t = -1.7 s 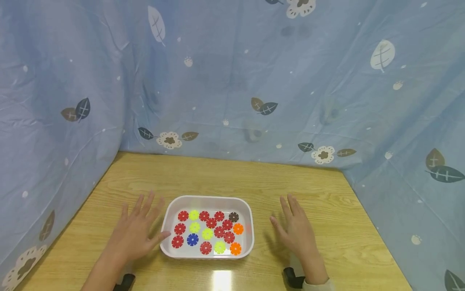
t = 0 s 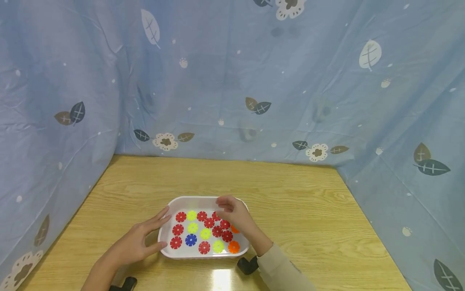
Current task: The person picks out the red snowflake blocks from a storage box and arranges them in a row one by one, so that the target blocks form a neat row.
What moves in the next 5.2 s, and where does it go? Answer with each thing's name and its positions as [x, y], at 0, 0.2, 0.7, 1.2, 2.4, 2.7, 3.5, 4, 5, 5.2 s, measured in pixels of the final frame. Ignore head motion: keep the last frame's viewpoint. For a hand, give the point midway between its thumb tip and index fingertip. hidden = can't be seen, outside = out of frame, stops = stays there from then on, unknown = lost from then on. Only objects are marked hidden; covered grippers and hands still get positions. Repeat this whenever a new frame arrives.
right hand: [217, 207] [215, 210] [217, 216] [216, 217] stops

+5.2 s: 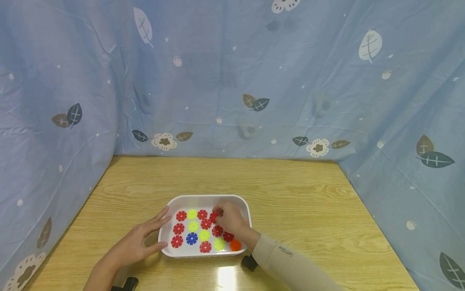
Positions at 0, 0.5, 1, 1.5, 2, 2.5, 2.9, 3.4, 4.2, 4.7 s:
red snowflake block: [214, 217] [214, 216] [231, 201] [258, 187] stops
right hand: [215, 219] [216, 217] [235, 201] [262, 188] [263, 188] [262, 189] [263, 188] [260, 188] [241, 199] [225, 205]

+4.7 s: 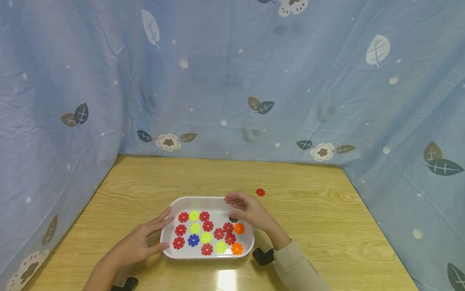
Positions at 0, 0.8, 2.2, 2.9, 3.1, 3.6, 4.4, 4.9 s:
red snowflake block: [228, 228] [228, 228] [227, 227] [226, 226] [225, 226] [225, 224] [223, 218] [225, 209]
right hand: [228, 207] [223, 226] [229, 229] [224, 230] [224, 230] [223, 229] [220, 221] [224, 210]

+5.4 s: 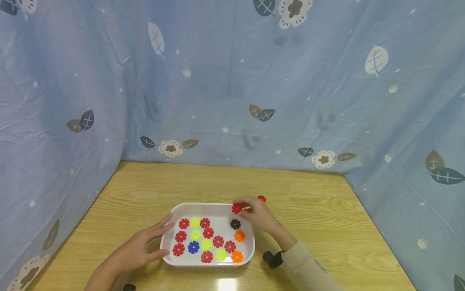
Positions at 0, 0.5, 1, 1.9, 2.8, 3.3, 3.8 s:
red snowflake block: [237, 209] [248, 199] [261, 195] [270, 197] stops
right hand: [236, 209] [249, 199] [263, 195] [273, 198] [275, 198] [273, 196] [256, 202]

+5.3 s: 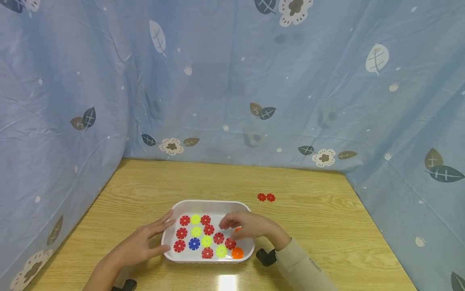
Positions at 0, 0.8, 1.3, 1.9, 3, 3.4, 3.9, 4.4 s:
right hand: [227, 235] [231, 243] [233, 243] [234, 244] [232, 247] [232, 247] [233, 246] [230, 240]

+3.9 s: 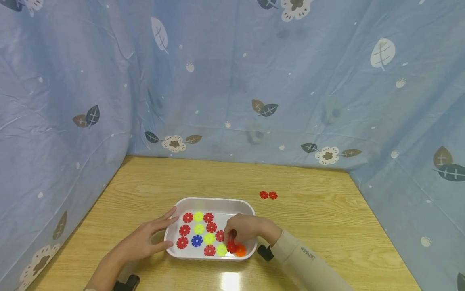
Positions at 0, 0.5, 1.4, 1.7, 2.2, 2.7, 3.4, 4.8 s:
red snowflake block: [232, 247] [229, 240] [247, 203] [264, 192] [275, 193] [284, 196] stops
right hand: [234, 244] [231, 237] [250, 201] [267, 191] [281, 192] [289, 195] [288, 197] [243, 209]

